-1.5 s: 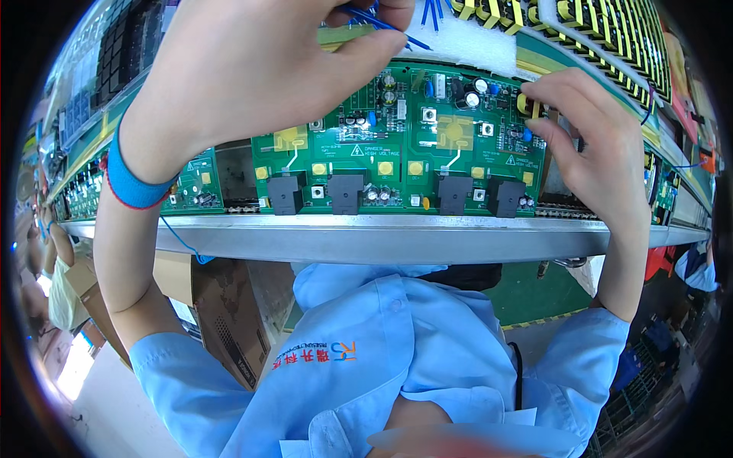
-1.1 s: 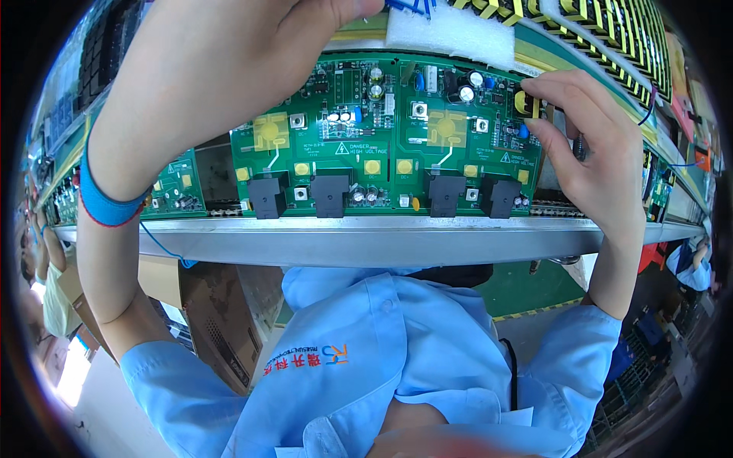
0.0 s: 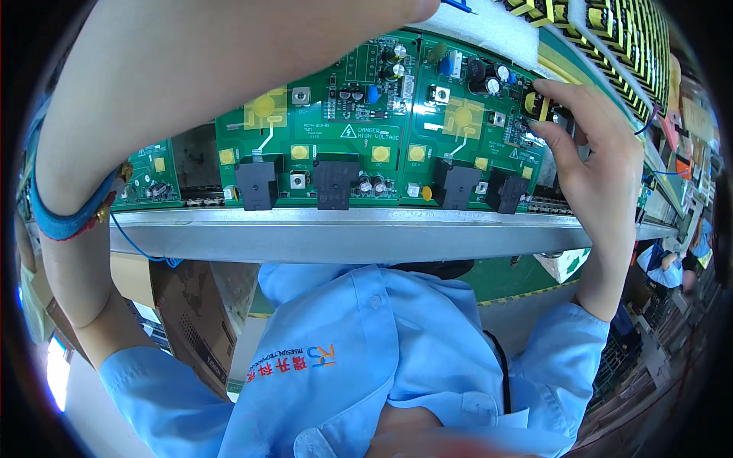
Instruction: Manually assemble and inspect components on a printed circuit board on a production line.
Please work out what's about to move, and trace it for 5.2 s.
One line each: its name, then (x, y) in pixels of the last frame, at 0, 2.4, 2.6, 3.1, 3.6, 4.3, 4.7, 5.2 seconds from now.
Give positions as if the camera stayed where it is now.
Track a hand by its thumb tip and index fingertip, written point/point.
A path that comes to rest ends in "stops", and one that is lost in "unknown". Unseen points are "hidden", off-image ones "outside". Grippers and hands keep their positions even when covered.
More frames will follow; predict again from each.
green circuit board panel: (395, 132) (395, 132) (395, 132) (395, 132) (395, 132) (447, 149) (444, 150) (450, 157)
yellow and black transformer: (537, 105) (539, 109) (538, 107) (535, 108) (525, 106) (506, 100) (491, 95) (496, 100)
blue wire with ring terminal: (456, 6) outside stops
left hand: (125, 124)/(120, 117) (203, 48)/(188, 50) (213, 47)/(196, 52) (207, 63)/(198, 59) (219, 53)/(252, 11) (500, 117)/(531, 87) (482, 110)/(523, 85) (496, 111)/(531, 85)
right hand: (546, 124)/(546, 88) (547, 128)/(546, 90) (546, 128)/(544, 90) (542, 125)/(541, 87) (548, 137)/(554, 93) (520, 192)/(528, 173) (514, 200)/(521, 178) (516, 198)/(523, 179)

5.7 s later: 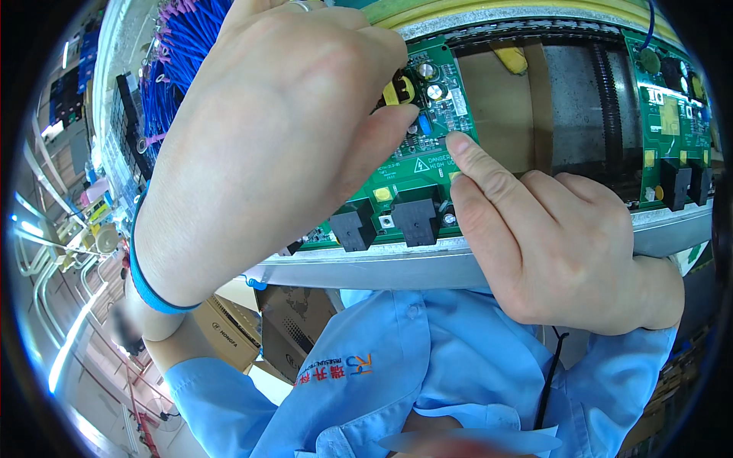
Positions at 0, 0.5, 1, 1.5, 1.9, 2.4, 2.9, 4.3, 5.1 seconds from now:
green circuit board panel: (378, 183) (352, 188) (311, 182) (352, 166) (394, 152) (436, 152) (443, 145) (661, 235) outside
yellow and black transformer: (395, 92) (439, 61) (648, 48) stops
yellow and black transformer: hidden hidden hidden outside outside (473, 52) (479, 58) (584, 61) hidden
left hand: (391, 119)/(401, 65) (341, 144)/(324, 63) (254, 243)/(241, 236) (318, 242)/(287, 232) (344, 245)/(307, 230) (365, 245)/(325, 230) (336, 208)/(307, 174) (402, 156)/(430, 118) (288, 99)/(263, 103)
right hand: (491, 205)/(487, 180) (507, 185)/(484, 170) outside (314, 14)/outside outside (443, 96)/(399, 58) (442, 100)/(404, 62) (447, 203)/(447, 189) (451, 94)/(450, 93)

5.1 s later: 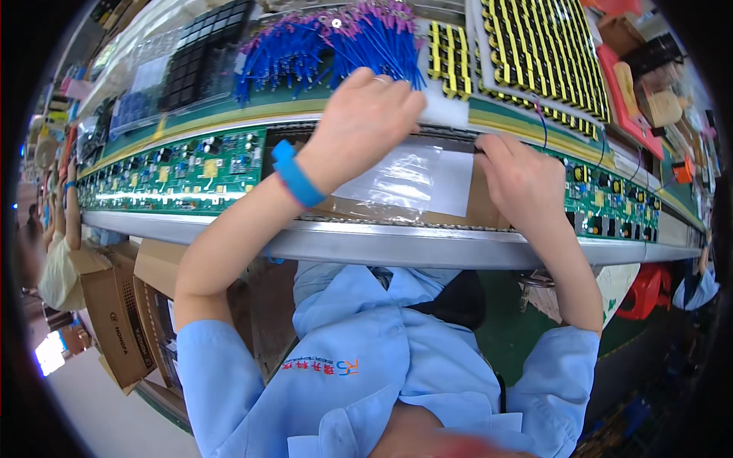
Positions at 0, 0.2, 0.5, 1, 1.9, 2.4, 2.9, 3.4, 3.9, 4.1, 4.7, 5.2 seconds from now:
green circuit board panel: (218, 172) (218, 172) (218, 172) (218, 172) (307, 169) (409, 168) stops
black relay: hidden hidden hidden hidden hidden hidden hidden hidden hidden (317, 116) (369, 202) (367, 203)
black relay: hidden hidden hidden hidden hidden hidden hidden hidden hidden (300, 123) (302, 155) (305, 183)
black relay: hidden hidden hidden hidden hidden hidden hidden hidden hidden (422, 73) (476, 197) (437, 204)
black relay: hidden hidden hidden hidden hidden hidden hidden hidden hidden hidden (509, 204) (460, 228)
left hand: (407, 120)/(402, 111) (412, 113)/(406, 115) (426, 108)/(421, 110) (189, 174)/(191, 169) (252, 193)/(241, 199) (343, 198)/(327, 198) (223, 42)/(229, 18) (220, 39)/(224, 14) (195, 33)/(205, 14) (310, 147)/(320, 95) (355, 219)/(377, 185) (336, 217)/(347, 150)
right hand: (489, 161)/(493, 159) (466, 124)/(470, 124) (467, 105)/(465, 105) (482, 131)/(476, 116) (469, 114)/(467, 102) (498, 116)/(498, 103) (274, 31)/(269, 12) (233, 35)/(236, 21) outside (368, 50)/(373, 45) (478, 224)/(470, 172) (452, 222)/(434, 181)

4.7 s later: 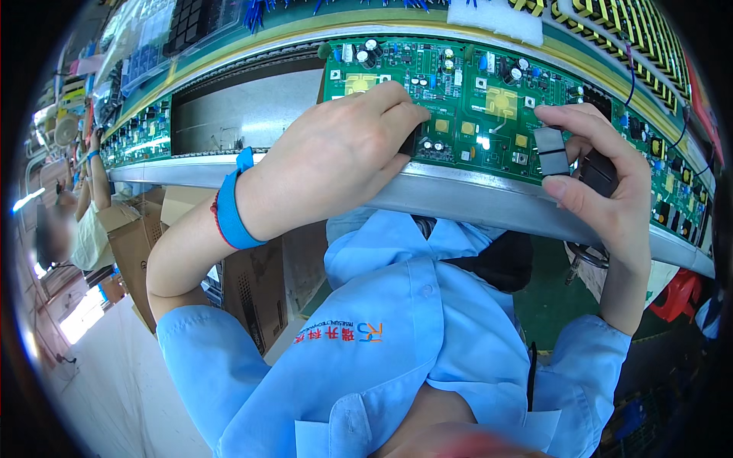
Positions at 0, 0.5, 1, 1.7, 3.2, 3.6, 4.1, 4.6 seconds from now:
yellow and black transformer: hidden hidden hidden hidden hidden hidden (528, 3) outside
black relay: (312, 79) (325, 114) (320, 128) (352, 133) (354, 136) (355, 137) (362, 135) (362, 135)
black relay: (552, 151) (498, 150) stops
black relay: (598, 173) (531, 190) (549, 180) (585, 183) (552, 168) stops
left hand: (393, 157)/(421, 116) (363, 156)/(380, 71) (340, 159)/(349, 84) (333, 155)/(362, 109) (347, 162)/(363, 113) (352, 156)/(374, 105) outside outside
right hand: (547, 185)/(544, 115) (513, 174)/(496, 118) (522, 191)/(516, 133) (573, 205)/(572, 146) (613, 16)/outside (533, 22)/outside (544, 22)/outside (577, 6)/outside

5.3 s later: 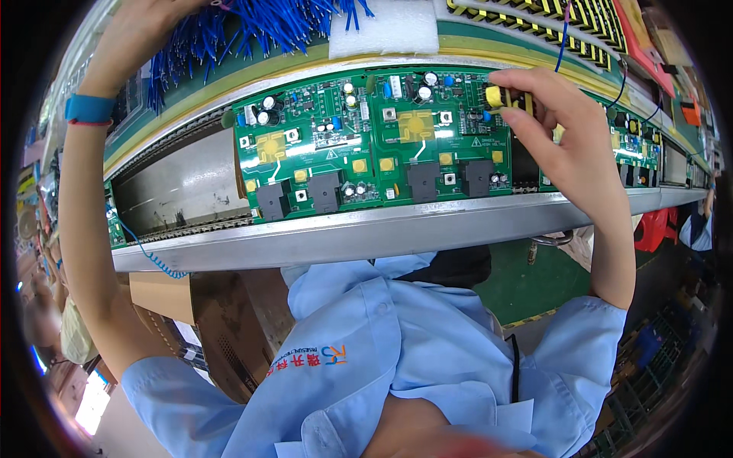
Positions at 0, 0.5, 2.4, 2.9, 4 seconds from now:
yellow and black transformer: (525, 105) hidden (438, 88) (408, 79) (393, 92)
right hand: (514, 117)/(502, 83) (510, 100)/(493, 77) (426, 105)/(379, 74) (379, 97)/(326, 61) (368, 157)/(317, 119)

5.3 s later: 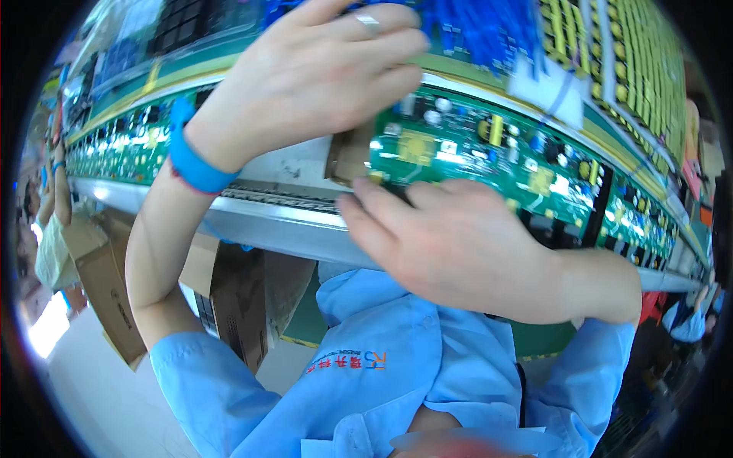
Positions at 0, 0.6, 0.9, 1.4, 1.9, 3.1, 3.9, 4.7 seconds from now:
green circuit board panel: (504, 166) (537, 187) (564, 188) (601, 216) (626, 232) stops
green circuit board panel: (140, 143) (140, 143) (140, 143) (140, 143) (183, 122) (378, 137) (427, 155) (453, 148)
green circuit board panel: hidden hidden hidden (97, 178) (124, 142) (198, 132) (230, 141) (280, 128)
left hand: (396, 78)/(382, 69) (257, 121)/(292, 100) (179, 165)/(196, 144) (83, 151)/(84, 145) (119, 149)/(114, 135) (192, 135)/(207, 100) (229, 143)/(249, 105) outside
right hand: (396, 239)/(384, 211) (373, 204)/(379, 192) (409, 188)/(418, 179) (544, 193)/(521, 175) (590, 203)/(573, 184) (643, 205)/(641, 187) (649, 152)/(652, 134) outside

